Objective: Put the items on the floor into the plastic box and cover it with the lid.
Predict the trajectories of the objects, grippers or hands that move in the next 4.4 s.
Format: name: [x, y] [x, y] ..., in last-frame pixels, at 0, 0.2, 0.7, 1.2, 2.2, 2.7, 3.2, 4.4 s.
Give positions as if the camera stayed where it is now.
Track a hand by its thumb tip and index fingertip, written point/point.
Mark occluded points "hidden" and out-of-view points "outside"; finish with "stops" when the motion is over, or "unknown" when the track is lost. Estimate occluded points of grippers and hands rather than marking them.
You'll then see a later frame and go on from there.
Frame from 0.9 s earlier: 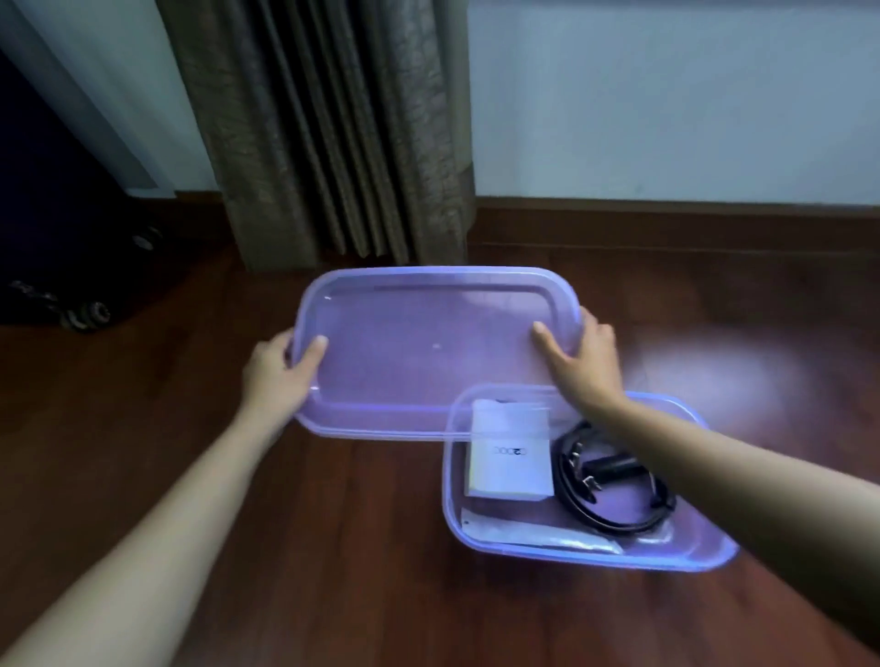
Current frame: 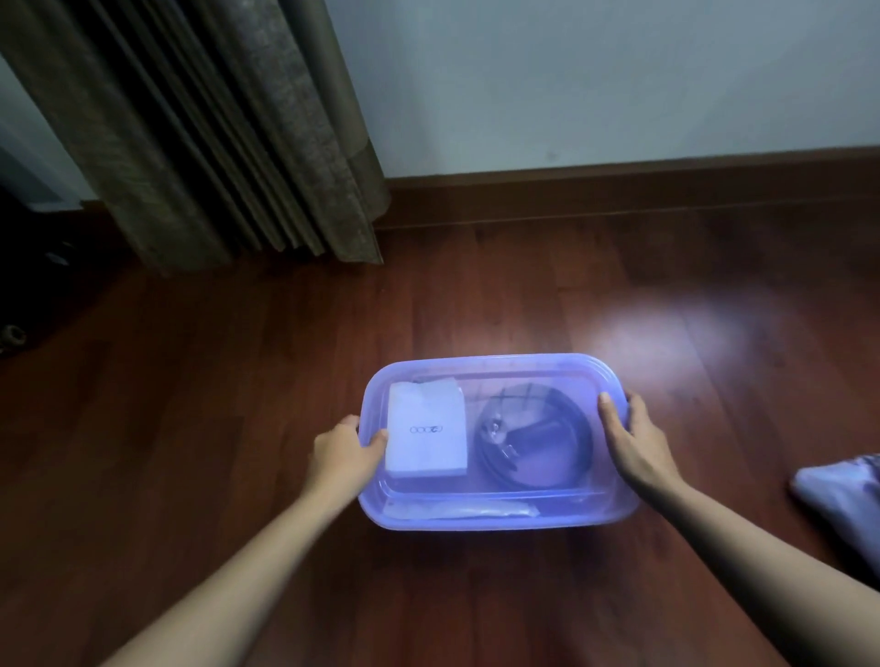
translucent purple plastic lid: [496, 440] [498, 442] [495, 440] [351, 394] [119, 358] [103, 374] [86, 365] [106, 249]
translucent purple plastic box with items: [496, 451] [496, 451] [495, 446] [355, 405] [125, 370] [109, 383] [98, 376] [111, 260]
left hand: [380, 427]/[369, 423] [385, 388]/[385, 415] [378, 385]/[369, 431] [234, 374]/[218, 417] unknown
right hand: [602, 398]/[612, 394] [609, 390]/[604, 414] [612, 394]/[606, 432] [451, 325]/[474, 358] [228, 305]/[265, 338] [186, 329]/[228, 356] [118, 431]/[146, 392] [152, 288]/[139, 254]

